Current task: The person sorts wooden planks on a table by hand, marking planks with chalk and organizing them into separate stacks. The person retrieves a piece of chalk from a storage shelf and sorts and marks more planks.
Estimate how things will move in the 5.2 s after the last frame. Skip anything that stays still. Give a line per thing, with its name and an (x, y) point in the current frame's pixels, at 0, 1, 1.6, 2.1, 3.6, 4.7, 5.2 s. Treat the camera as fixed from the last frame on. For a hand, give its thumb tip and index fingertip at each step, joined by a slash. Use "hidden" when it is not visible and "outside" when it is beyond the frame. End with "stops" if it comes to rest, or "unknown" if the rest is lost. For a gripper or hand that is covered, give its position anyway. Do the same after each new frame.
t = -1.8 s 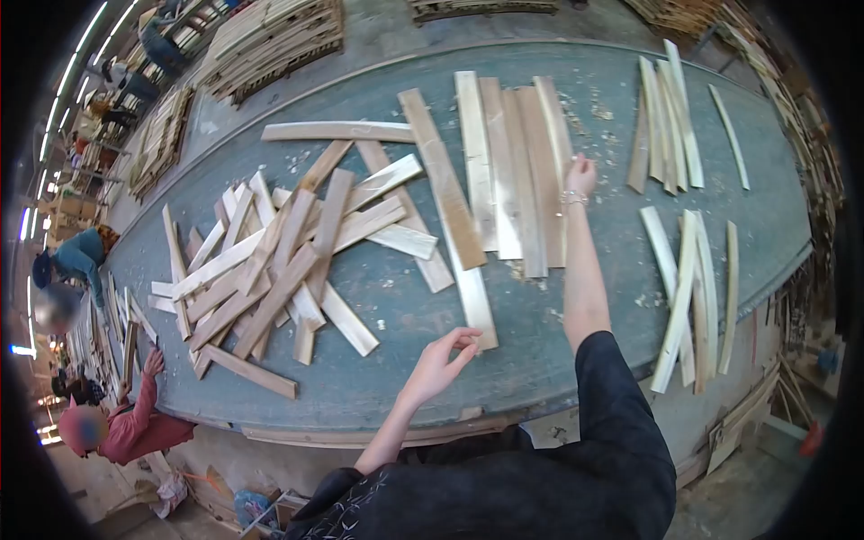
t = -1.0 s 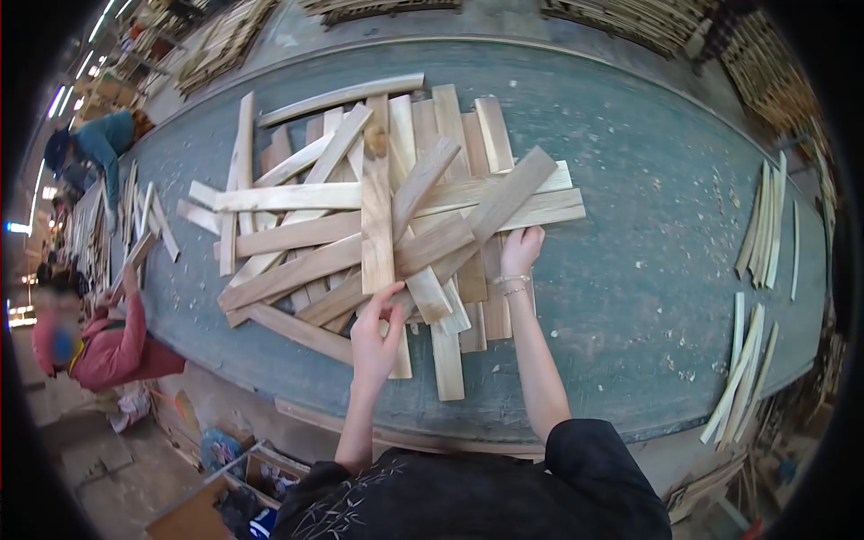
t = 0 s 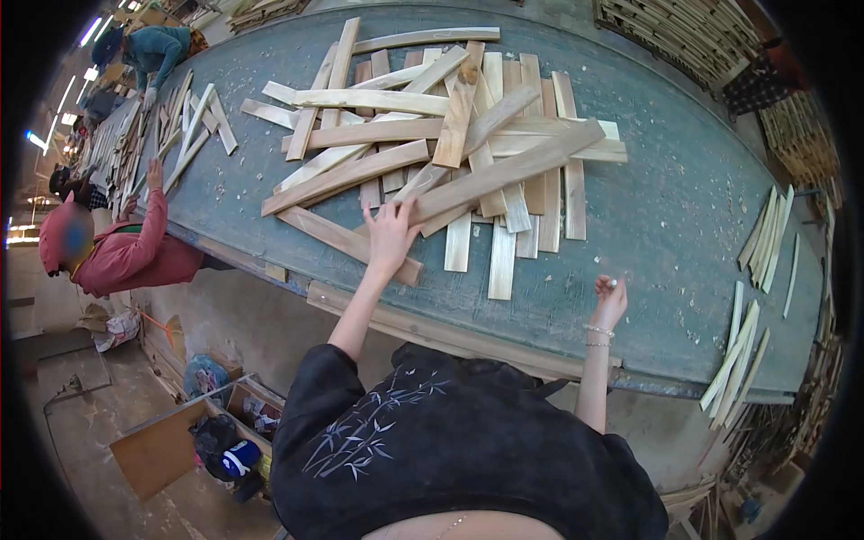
brown wooden plank: (486, 180) (616, 247) (703, 352) stops
pale plank with a knot: (482, 162) (495, 183) (545, 259) (557, 286) (660, 375) (657, 370) (653, 366)
brown plank with a knot: (483, 131) (483, 131) (483, 131) (483, 131) (633, 279) (712, 295) (642, 297)
left hand: (420, 225)/(413, 200) (526, 220)/(498, 198) (537, 325)/(555, 309) (571, 377)/(563, 361) (642, 335)/(627, 349) (671, 374)/(665, 381) (637, 347)/(649, 351)
right hand: (622, 279)/(607, 280) (643, 328)/(628, 334) (675, 349)/(672, 341) (583, 317)/(574, 328) (651, 401)/(635, 403) (640, 400)/(629, 397) (637, 396)/(626, 392)

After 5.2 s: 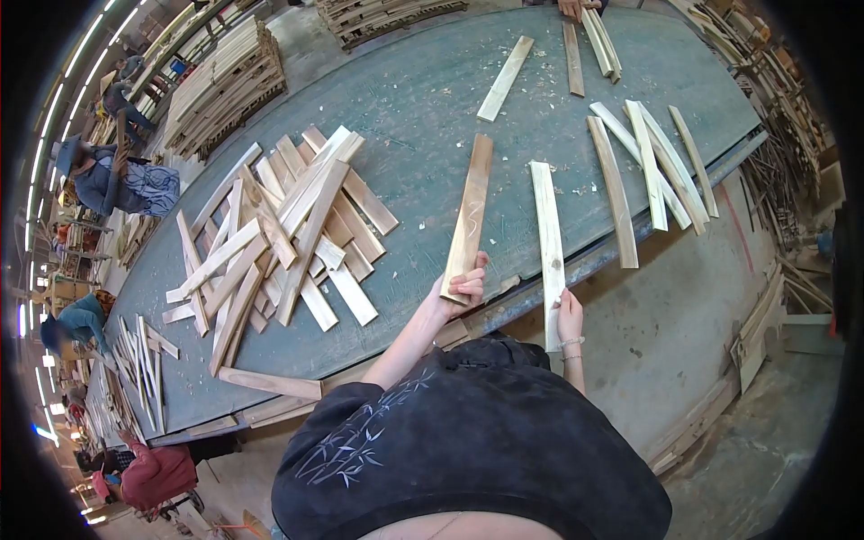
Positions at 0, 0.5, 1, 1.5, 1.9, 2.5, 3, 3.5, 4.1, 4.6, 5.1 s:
pale plank with a knot: (549, 254) (546, 251) (550, 248) (550, 238) (551, 240) (557, 240) (560, 241) (559, 240) (487, 230) (461, 227) (468, 279)
brown plank with a knot: (468, 216) (545, 84) (545, 84) (545, 77) (540, 84) (542, 67) stops
pale plank with one tan face: (506, 77) (506, 77) (497, 60) (468, 77) (468, 77) (470, 75) (457, 92) (387, 79) stops
left hand: (474, 261)/(484, 253) (510, 112)/(499, 111) (486, 110)/(474, 92) (550, 118)/(537, 96) (531, 100)/(545, 113) (463, 113)/(442, 93) (445, 109)/(468, 115) (441, 166)/(449, 175) (455, 290)/(480, 300) (408, 294)/(439, 301) (442, 368)/(442, 358)
right hand: (565, 290)/(556, 296) (564, 288)/(554, 298) (559, 284)/(547, 297) (558, 273)/(547, 286) (557, 277)/(546, 290) (556, 275)/(544, 287) (554, 274)/(544, 285) (554, 273)/(548, 275) (495, 273)/(484, 283) (485, 310)/(486, 314) (470, 252)/(477, 254)

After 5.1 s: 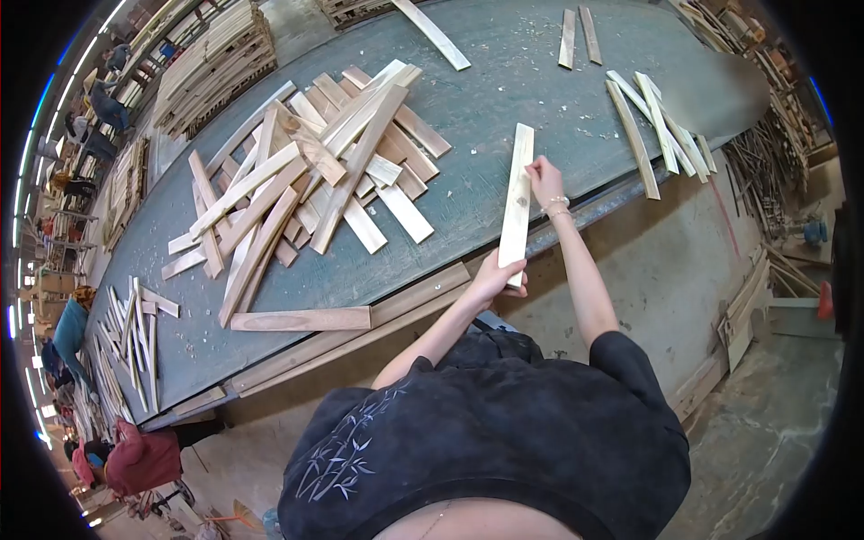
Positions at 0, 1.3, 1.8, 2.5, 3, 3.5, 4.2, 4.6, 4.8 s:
pale plank with a knot: (517, 202) (497, 39) stops
long brown plank: (358, 166) (358, 166) (358, 166) (376, 200) (510, 159) (579, 163) (569, 112) (566, 21) (566, 21)
reddish brown plank: (300, 320) (300, 320) (297, 320) (276, 312) (418, 123) (656, 144) stops
left hand: (524, 261)/(519, 255) (493, 179)/(489, 180) (362, 306)/(338, 328) (330, 323)/(347, 308) (494, 158)/(464, 165) (592, 176)/(579, 166) (501, 171)/(489, 167) (399, 97)/(418, 104) (374, 97)/(388, 94)
right hand: (531, 167)/(536, 170) (581, 159)/(584, 166) (416, 70)/(417, 79) (437, 136)/(443, 138) (575, 210)/(575, 217) (585, 219)/(588, 221) (607, 159)/(601, 167) (576, 66)/(572, 73) (540, 97)/(532, 105)

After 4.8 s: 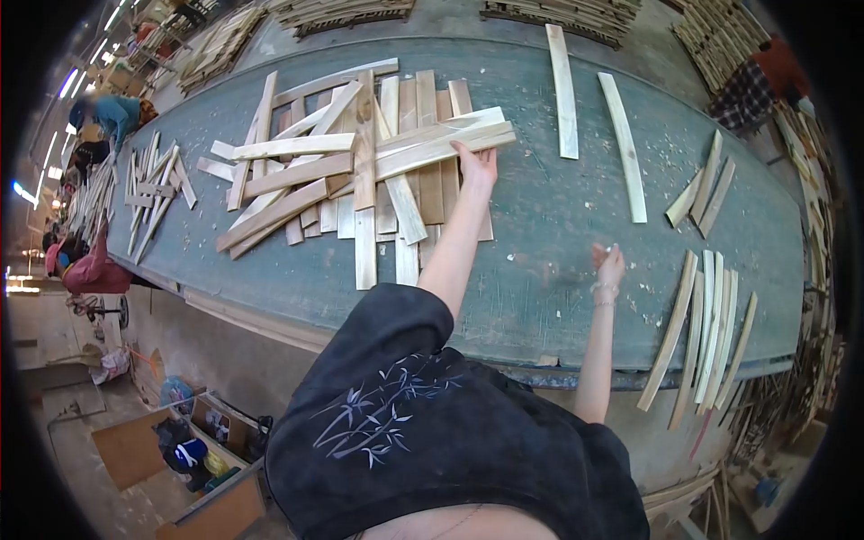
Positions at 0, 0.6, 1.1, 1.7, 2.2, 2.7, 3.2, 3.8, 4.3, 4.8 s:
pale wooden plank: (439, 150) (543, 272) (623, 313) (651, 338) hidden hidden hidden hidden hidden hidden
cream wooden plank: (435, 132) (435, 132) (449, 150) (530, 287) (657, 336) stops
orange-stained plank: (365, 140) (365, 140) (365, 140) (366, 159) (374, 159) (403, 233) (467, 201) (550, 80) stops
pale yellowish plank: (401, 189) (401, 189) (401, 189) (401, 189) (401, 189) (401, 189) (386, 162) (370, 168) (368, 200) (595, 285)
left hand: (453, 141)/(474, 140) (537, 320)/(530, 324) (468, 164)/(464, 145) (419, 204)/(400, 186) (379, 204)/(371, 195) (422, 304)/(437, 308) (398, 232)/(368, 211) (396, 234)/(379, 214) (415, 282)/(410, 272) (421, 236)/(400, 198)
right hand: (617, 245)/(605, 246) (556, 313)/(550, 319) (612, 352)/(609, 349) (596, 363)/(582, 376) (569, 324)/(566, 317) (419, 258)/(416, 271) (475, 257)/(471, 266) (475, 155)/(470, 170) (418, 222)/(412, 236) (564, 307)/(559, 306)

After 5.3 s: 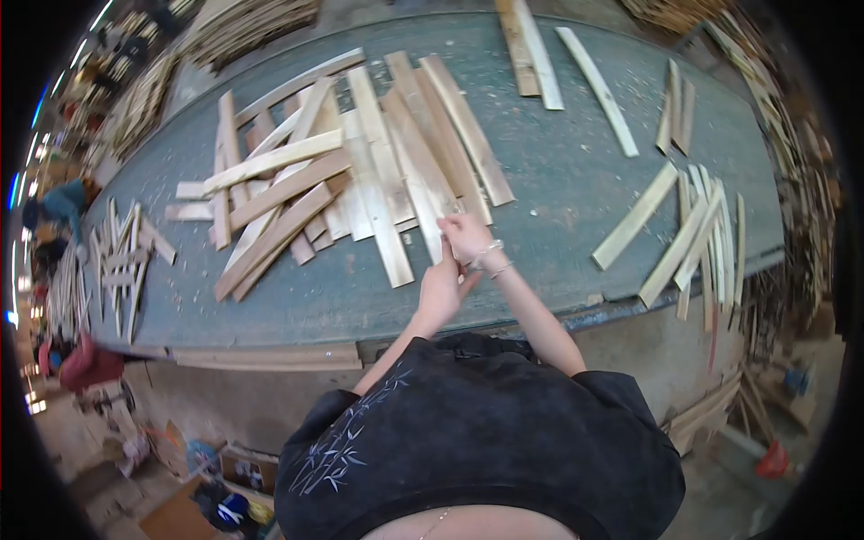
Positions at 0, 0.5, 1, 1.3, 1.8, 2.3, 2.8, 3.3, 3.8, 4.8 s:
light tan plank: (423, 169) (661, 231) (671, 231) (671, 231) (671, 231) (671, 231) hidden hidden hidden hidden
brown chalk-marked plank: (423, 115) (423, 115) (423, 115) (423, 126) (442, 149) (500, 41) (500, 41) (500, 41) (500, 41) hidden
two-tone cream and brown plank: (468, 130) (468, 130) (468, 130) (468, 130) (468, 130) (468, 130) (454, 116) (447, 115) (440, 111) (170, 238)
loose bunch of wooden planks: (297, 182) (297, 182) (297, 182) (297, 182) (297, 182) (297, 182) (297, 182) (297, 182) (297, 182) (159, 250)
left hand: (475, 278)/(442, 232) (466, 249)/(446, 203) (445, 223)/(425, 192) (462, 192)/(433, 159) (458, 235)/(412, 189) (432, 185)/(418, 154) (275, 237)/(265, 219) (243, 201)/(238, 184) (424, 104)/(428, 94) (195, 227)/(193, 229)
right hand: (442, 218)/(445, 227) (640, 271)/(638, 274) (641, 255)/(638, 256) (640, 256)/(631, 253) (455, 168)/(450, 184) (505, 112)/(496, 121) (479, 123)/(480, 128) (453, 124)/(462, 127) (452, 120)/(460, 123) (184, 247)/(189, 243)

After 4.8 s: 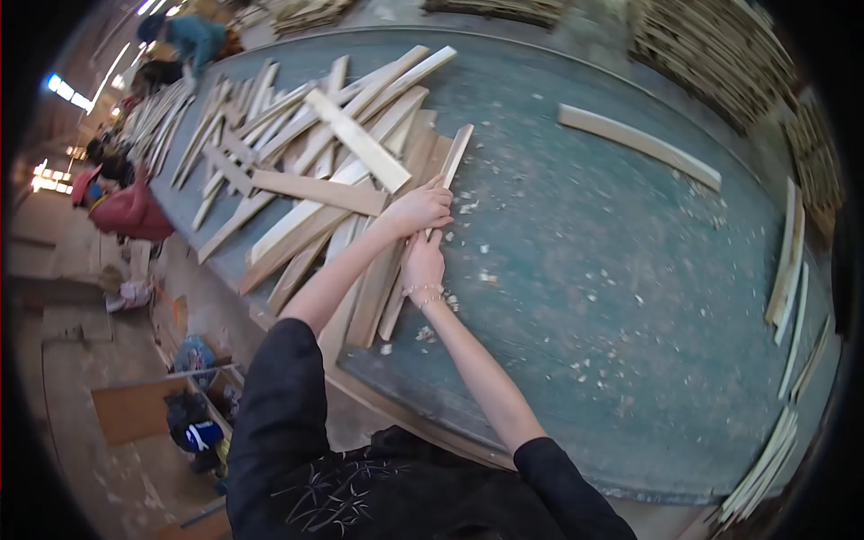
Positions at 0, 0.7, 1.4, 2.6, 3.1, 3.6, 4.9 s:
two-tone cream and brown plank: (429, 227) (429, 333) (442, 480) outside outside outside hidden
dark-grained brown plank: (391, 250) (391, 250) (391, 250) (265, 293) (281, 299) (654, 479) outside
whitish wooden plank: hidden (307, 275) (307, 275) (307, 275) (307, 275) (314, 259) (307, 276)
loose bunch of wooden planks: (331, 182) (297, 181) stops
left hand: (454, 221)/(444, 219) (410, 380)/(451, 400) (469, 474)/(469, 454) (284, 338)/(315, 322) (316, 357)/(334, 361) (287, 332)/(279, 323) (303, 389)/(305, 355)
right hand: (419, 237)/(425, 232) (477, 304)/(463, 318) (487, 406)/(493, 407) (600, 402)/(597, 397) (347, 301)/(348, 308) (623, 458)/(618, 456) (407, 382)/(400, 378)

